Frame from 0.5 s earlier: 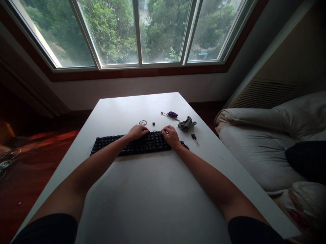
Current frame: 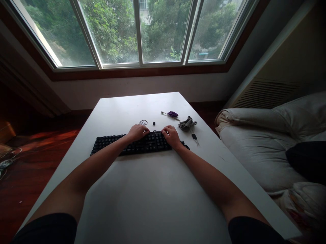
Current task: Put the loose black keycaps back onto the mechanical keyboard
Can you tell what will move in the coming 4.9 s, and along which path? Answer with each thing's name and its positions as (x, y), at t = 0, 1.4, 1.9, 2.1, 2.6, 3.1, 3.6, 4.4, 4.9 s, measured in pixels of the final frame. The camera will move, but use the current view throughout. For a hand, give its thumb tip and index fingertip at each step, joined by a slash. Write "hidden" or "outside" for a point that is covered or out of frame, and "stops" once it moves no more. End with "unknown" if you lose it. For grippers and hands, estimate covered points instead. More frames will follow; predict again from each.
small black keycap: (154, 124) (154, 124) (152, 123) (152, 130) (150, 132) hidden hidden hidden hidden
left hand: (148, 132)/(149, 132) (150, 132)/(150, 133) (147, 134)/(148, 133) (147, 135)/(148, 133) (147, 135)/(148, 133) (143, 136)/(144, 133) (103, 147)/(104, 142) (113, 154)/(109, 142) (114, 152)/(109, 141)
right hand: (163, 130)/(162, 133) (158, 128)/(158, 126) (153, 124)/(153, 123) (153, 130)/(151, 130) (153, 134)/(151, 134) (154, 131)/(152, 130) (158, 150)/(158, 139) (153, 149)/(153, 139) (154, 148)/(154, 138)

